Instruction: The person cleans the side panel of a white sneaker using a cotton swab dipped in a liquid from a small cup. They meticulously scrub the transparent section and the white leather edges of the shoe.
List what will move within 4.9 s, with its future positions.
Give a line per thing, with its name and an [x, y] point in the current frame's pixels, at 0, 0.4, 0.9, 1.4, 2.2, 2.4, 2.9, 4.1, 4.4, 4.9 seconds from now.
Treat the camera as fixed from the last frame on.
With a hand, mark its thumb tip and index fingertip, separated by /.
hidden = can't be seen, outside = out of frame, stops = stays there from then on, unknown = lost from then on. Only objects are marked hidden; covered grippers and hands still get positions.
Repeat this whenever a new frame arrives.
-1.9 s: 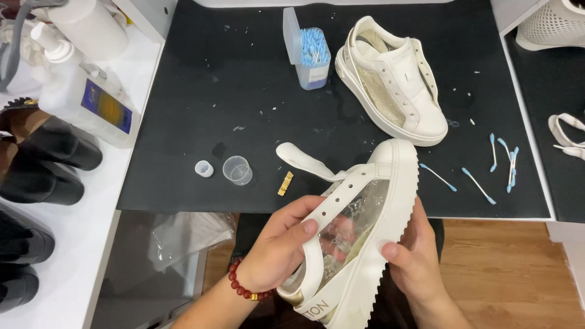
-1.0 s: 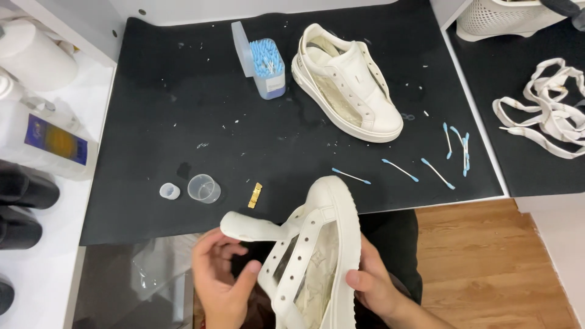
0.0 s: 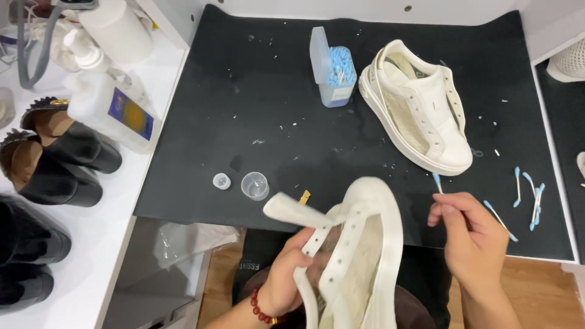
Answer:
white sneaker with transparent panels and raised tongue: [355, 260] [375, 211] [368, 203] [368, 203] [368, 203] [368, 203] [368, 203] [368, 203] [365, 193] [356, 221]
blue-tipped cotton swab: [442, 194] [423, 203] [450, 214] [475, 226] [526, 249] [545, 248] [484, 220] [479, 198] [496, 195] [473, 207]
tiny translucent white cup: [221, 181] [221, 181] [221, 181] [234, 191] [463, 224] [467, 226] [456, 229] [477, 207] stops
left hand: [307, 258]/[339, 224] [343, 185]/[346, 160] [214, 196]/[191, 166] [240, 198]/[229, 187] [447, 234]/[446, 212] [451, 232]/[453, 217] [442, 222]/[445, 220] [321, 176]/[305, 138] [346, 163]/[331, 124] [340, 180]/[351, 158]
right hand: [441, 206]/[436, 196] [418, 228]/[421, 200] [446, 223]/[448, 210] [482, 229]/[479, 226] [538, 244]/[530, 239] [537, 238]/[527, 233] [473, 223]/[475, 223] [472, 200]/[478, 197] [490, 198]/[494, 196] [483, 210]/[467, 211]

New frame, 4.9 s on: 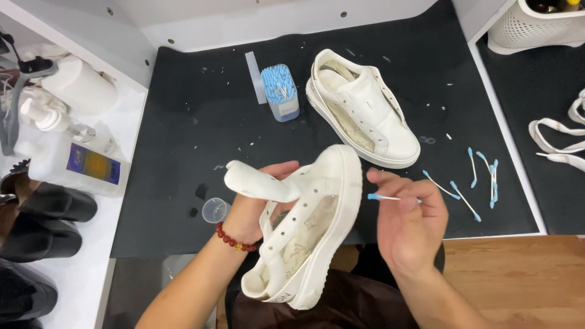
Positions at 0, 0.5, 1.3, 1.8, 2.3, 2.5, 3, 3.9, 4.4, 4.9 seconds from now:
white sneaker with transparent panels and raised tongue: [306, 228] [324, 211] [310, 205] [310, 202] [302, 195] [294, 177] [302, 175] [305, 181] [305, 181] [316, 173]
blue-tipped cotton swab: [395, 198] [368, 148] [430, 177] [405, 168] [349, 157] [333, 148] [325, 163] [332, 141] [325, 145] [343, 138]
clear plastic measuring cup: [216, 211] [216, 211] [216, 211] [216, 211] [216, 211] [216, 211] [216, 211] [216, 211] [178, 172] [192, 162]
left hand: [286, 190]/[295, 166] [306, 174]/[317, 160] [278, 181]/[310, 173] [283, 175]/[314, 161] [275, 167]/[308, 150] [265, 164]/[299, 145] [275, 175]/[311, 140] [224, 191]/[238, 164] [185, 181]/[169, 153] [312, 180]/[324, 150]
right hand: [407, 199]/[397, 202] [377, 148]/[376, 150] [436, 174]/[439, 177] [406, 167]/[413, 167] [355, 156]/[354, 151] [340, 149]/[336, 145] [330, 167]/[324, 156] [329, 143]/[330, 137] [323, 148]/[323, 141] [344, 142]/[340, 137]

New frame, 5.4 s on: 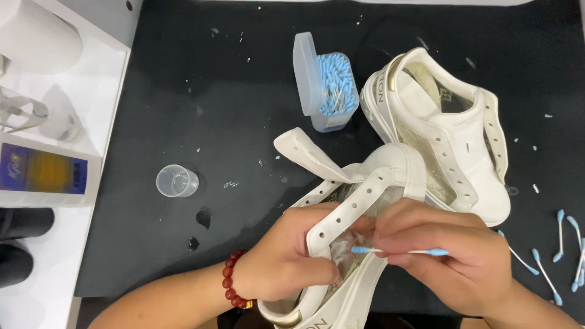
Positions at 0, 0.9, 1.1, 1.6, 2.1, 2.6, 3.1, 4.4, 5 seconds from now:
blue-tipped cotton swab: [399, 251] [384, 254] [384, 253] [383, 255] [382, 254] [378, 258] [373, 269] [384, 260] [376, 266]
left hand: [334, 277]/[375, 227] [323, 245]/[366, 236] [322, 245]/[366, 234] [321, 244]/[366, 234] [320, 247]/[362, 237] [320, 245]/[368, 230] stops
right hand: [389, 261]/[386, 246] [360, 251]/[368, 235] [359, 248]/[365, 234] [361, 249]/[364, 235] [360, 247]/[361, 230] [358, 253]/[358, 236] [358, 266]/[356, 245] [362, 251]/[367, 236] [355, 260]/[359, 244]

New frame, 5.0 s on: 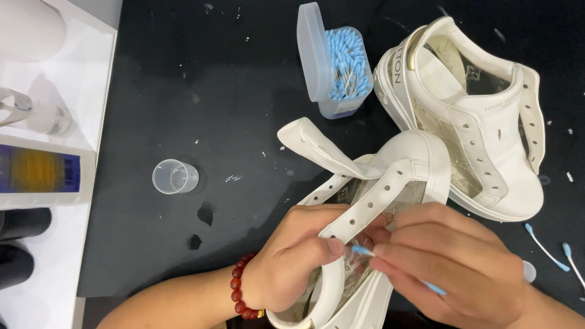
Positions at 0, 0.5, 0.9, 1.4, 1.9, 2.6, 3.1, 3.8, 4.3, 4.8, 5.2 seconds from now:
white sneaker with transparent panels and raised tongue: [362, 231] [362, 229] [364, 227] [365, 226] [365, 227] [365, 228] [363, 229] [362, 243] stops
blue-tipped cotton swab: [399, 270] [399, 262] [397, 270] [394, 270] [388, 278] [389, 276] [390, 282] [462, 253] [402, 298] [394, 296] [398, 295]
left hand: [332, 248]/[382, 223] [332, 247]/[381, 226] [330, 245]/[381, 225] [331, 246]/[382, 234] stops
right hand: [373, 261]/[379, 246] [376, 253]/[383, 235] [379, 254]/[384, 244] [376, 250]/[384, 244] [365, 258]/[378, 252] [373, 261]/[380, 252] [367, 275]/[379, 263] [429, 237]/[441, 231] [368, 293]/[386, 283] [363, 291]/[381, 276] [369, 286]/[386, 277]

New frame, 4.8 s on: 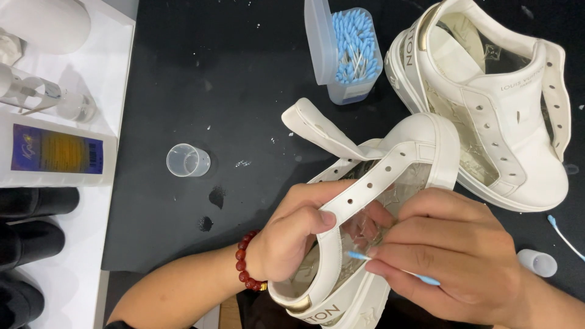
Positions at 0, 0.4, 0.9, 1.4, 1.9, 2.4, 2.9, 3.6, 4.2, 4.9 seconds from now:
white sneaker with transparent panels and raised tongue: [364, 219] [364, 220] [361, 221] [360, 220] [357, 219] [356, 221] [355, 226] [354, 228] [361, 225] [360, 225]
blue-tipped cotton swab: [393, 269] [398, 268] [394, 262] [409, 264] [398, 249] [374, 261] [372, 261] [443, 241] [463, 219] [453, 220]
left hand: [325, 222]/[381, 217] [324, 221]/[381, 213] [321, 220]/[380, 206] [321, 219]/[380, 201] [309, 212]/[374, 185] [311, 217]/[374, 189] [312, 220]/[373, 193] [315, 222]/[370, 197] [321, 223]/[360, 219] [322, 220]/[375, 192]
right hand: [364, 266]/[380, 250] [371, 260]/[385, 250] [369, 254]/[382, 246] [378, 258]/[390, 241] [372, 242]/[375, 220] [362, 254]/[361, 242] [367, 259]/[362, 250] [417, 224]/[429, 213] [435, 205]/[441, 194] [423, 208]/[437, 198]

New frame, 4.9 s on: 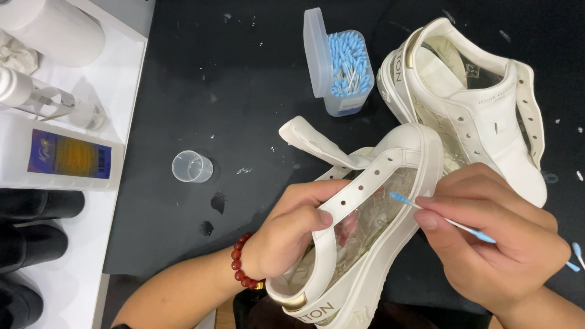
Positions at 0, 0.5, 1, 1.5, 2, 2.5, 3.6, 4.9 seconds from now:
blue-tipped cotton swab: [442, 218] [440, 222] [440, 223] [436, 223] [434, 223] [433, 222] [395, 238] [430, 223]
left hand: [323, 219]/[372, 196] [321, 217]/[364, 207] [322, 218]/[362, 191] [325, 220]/[365, 191] [325, 219]/[362, 188] [327, 219]/[362, 185] [333, 222]/[369, 186] [328, 224]/[363, 187]
right hand: [416, 207]/[427, 198] [414, 212]/[427, 200] [412, 211]/[425, 199] [410, 211]/[423, 199] [409, 211]/[419, 200] [407, 211]/[417, 197] [376, 236]/[380, 218] [405, 216]/[409, 206]

